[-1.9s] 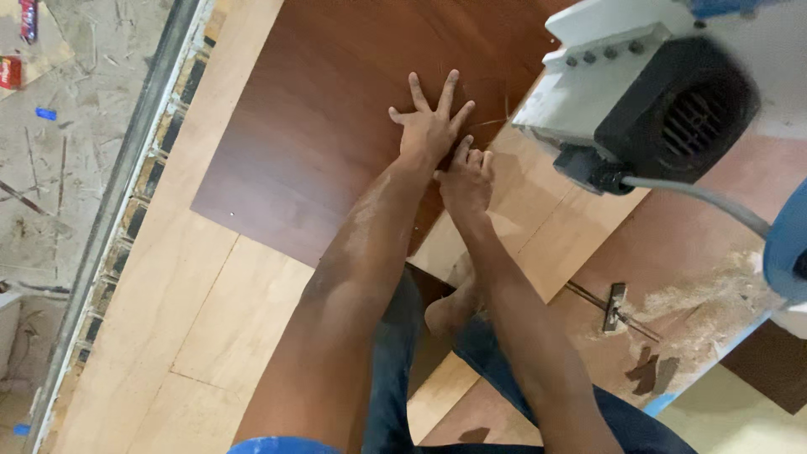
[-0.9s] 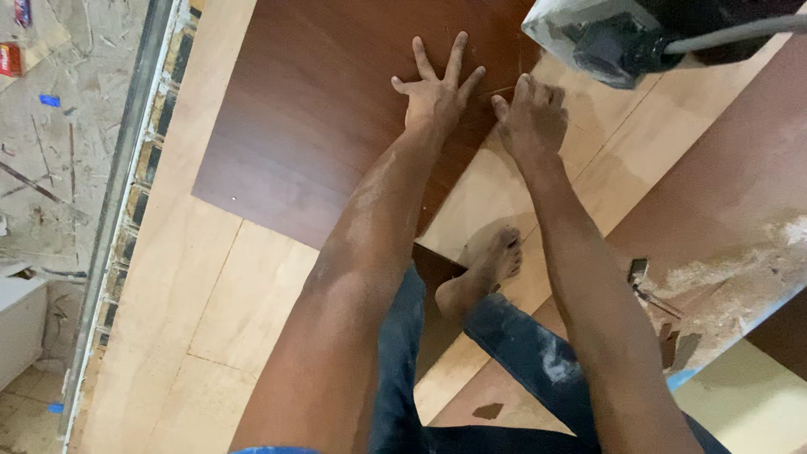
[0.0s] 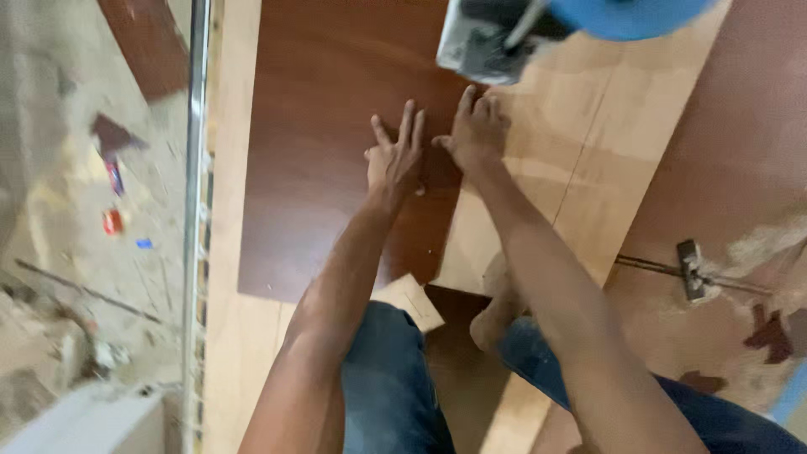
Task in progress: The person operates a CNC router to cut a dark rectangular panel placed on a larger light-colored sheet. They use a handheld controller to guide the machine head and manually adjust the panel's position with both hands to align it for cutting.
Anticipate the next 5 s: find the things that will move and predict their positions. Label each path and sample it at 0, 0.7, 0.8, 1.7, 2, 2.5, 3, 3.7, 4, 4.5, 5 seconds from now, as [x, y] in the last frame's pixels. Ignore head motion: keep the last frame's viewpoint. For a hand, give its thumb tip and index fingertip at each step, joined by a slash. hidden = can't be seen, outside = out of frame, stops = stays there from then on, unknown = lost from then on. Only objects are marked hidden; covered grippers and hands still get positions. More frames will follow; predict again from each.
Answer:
left hand: [421, 196]/[420, 112] [430, 180]/[433, 136] [437, 183]/[438, 138] [440, 216]/[442, 143] [441, 215]/[438, 143] [439, 214]/[438, 145] [436, 215]/[435, 148] [435, 224]/[440, 203] [383, 311]/[386, 301] [302, 381]/[303, 368] outside
right hand: [430, 144]/[474, 79] [439, 143]/[477, 87] [439, 142]/[477, 87] [440, 144]/[485, 84] [442, 141]/[485, 82] [442, 144]/[484, 83] [438, 144]/[482, 83] [481, 91]/[493, 87] [455, 95]/[493, 96] [533, 133]/[545, 132] outside

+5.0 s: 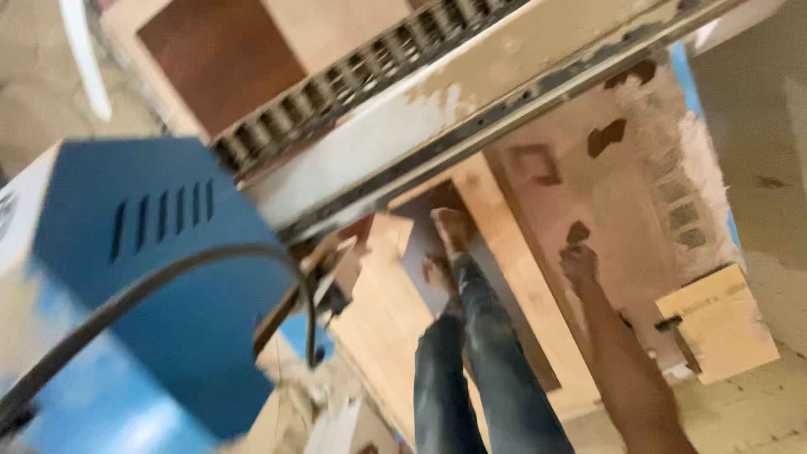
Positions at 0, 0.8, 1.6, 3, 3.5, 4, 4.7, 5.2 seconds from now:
left hand: [377, 399]/[376, 392] outside outside outside outside outside outside outside
right hand: [555, 245]/[564, 239] [662, 442]/[654, 428] [585, 449]/[578, 431] outside outside outside outside outside

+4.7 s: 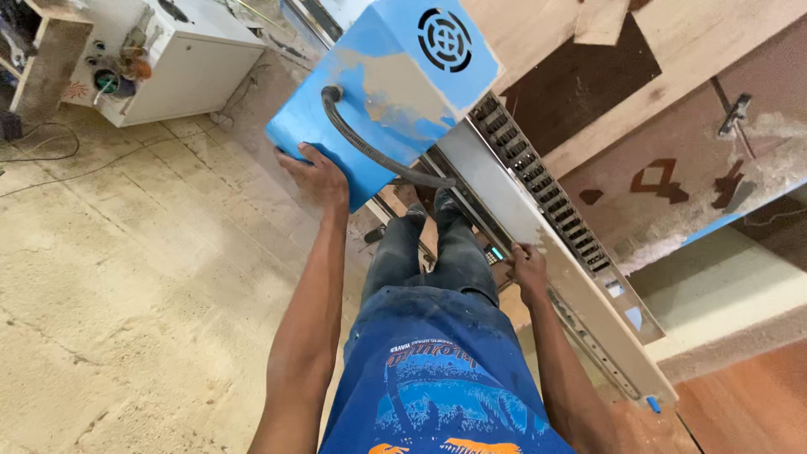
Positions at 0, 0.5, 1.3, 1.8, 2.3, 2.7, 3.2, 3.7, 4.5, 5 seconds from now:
left hand: [301, 142]/[275, 146] [307, 141]/[281, 150] [325, 154]/[298, 156] [348, 165]/[318, 168] [367, 156]/[338, 161] [384, 176]/[357, 179] [395, 205]/[369, 205] [400, 224]/[375, 222] [400, 235]/[387, 232] [406, 255]/[394, 249]
right hand: [515, 242]/[511, 245] [482, 205]/[476, 205] [407, 211]/[413, 198] [436, 183]/[436, 198] [461, 163]/[461, 183] [477, 183]/[474, 188] [508, 226]/[502, 245] [507, 247]/[492, 265] [503, 271]/[514, 266] [494, 289]/[511, 286]

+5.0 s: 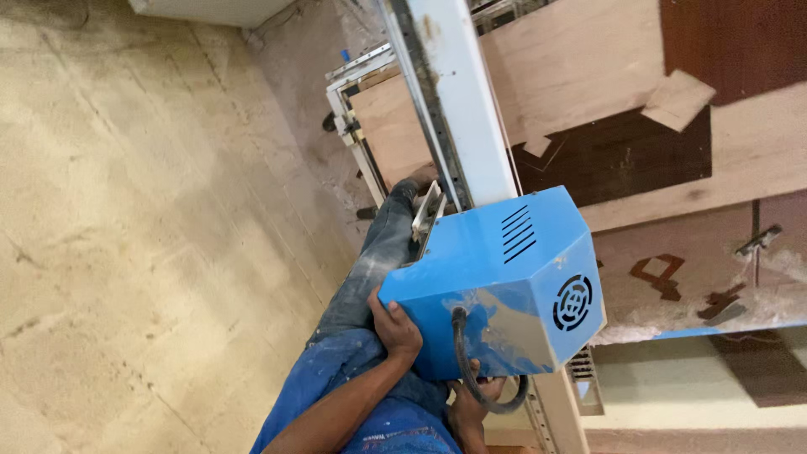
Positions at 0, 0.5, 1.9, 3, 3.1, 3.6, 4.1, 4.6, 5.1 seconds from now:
left hand: [393, 300]/[383, 283] [385, 329]/[376, 310] [405, 334]/[391, 323] [379, 236]/[371, 224] [388, 235]/[381, 224] [390, 225]/[389, 213] [395, 209]/[391, 203] [378, 231]/[373, 207] [397, 242]/[390, 227]
right hand: [464, 357]/[481, 358] [469, 384]/[482, 376] [481, 401]/[456, 403] [485, 391]/[474, 389] [487, 393]/[478, 390] [476, 368]/[473, 372] [442, 334]/[438, 329] [427, 314]/[430, 315] [427, 301]/[432, 303]

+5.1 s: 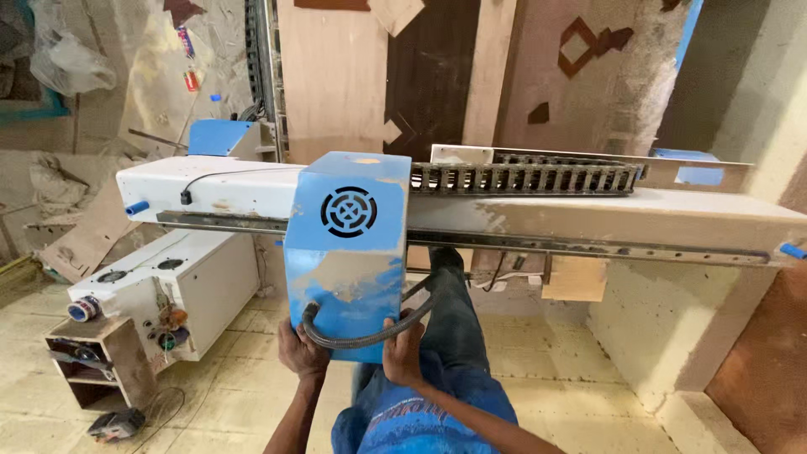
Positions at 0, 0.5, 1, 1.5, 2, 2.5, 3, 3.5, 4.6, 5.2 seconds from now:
left hand: [301, 319]/[300, 314] [297, 328]/[295, 322] [304, 317]/[300, 309] [305, 312]/[299, 304] [301, 315]/[295, 306] [287, 322]/[285, 317] [278, 315]/[280, 311] [284, 310]/[281, 306] stops
right hand: [387, 318]/[398, 312] [387, 321]/[399, 335] [387, 307]/[400, 293] [393, 302]/[402, 305] [387, 306]/[397, 292] [370, 314]/[394, 296] [361, 311]/[385, 295] [374, 308]/[387, 305] [473, 348]/[473, 343] [479, 367]/[480, 362]

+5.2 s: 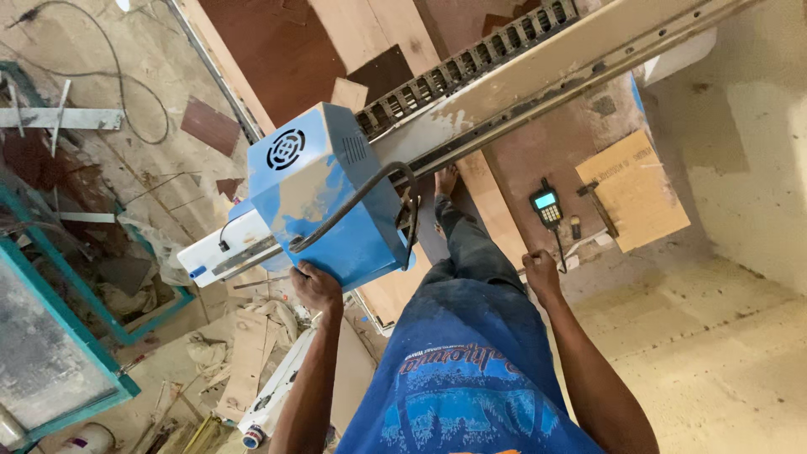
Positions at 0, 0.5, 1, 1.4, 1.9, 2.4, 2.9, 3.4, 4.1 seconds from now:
left hand: [299, 261]/[303, 266] [298, 249]/[302, 255] [297, 237]/[298, 241] [295, 232]/[296, 237] [364, 279]/[376, 277] [396, 309]/[404, 306] [397, 312]/[406, 311] [392, 310]/[401, 307] [395, 306]/[402, 304]
right hand: [521, 249]/[526, 249] [512, 235]/[517, 236] [515, 227]/[518, 224] [529, 244]/[531, 244] [556, 294]/[557, 292] [507, 212]/[511, 219] [411, 165]/[437, 126] [418, 164]/[439, 131] [422, 163]/[438, 140]

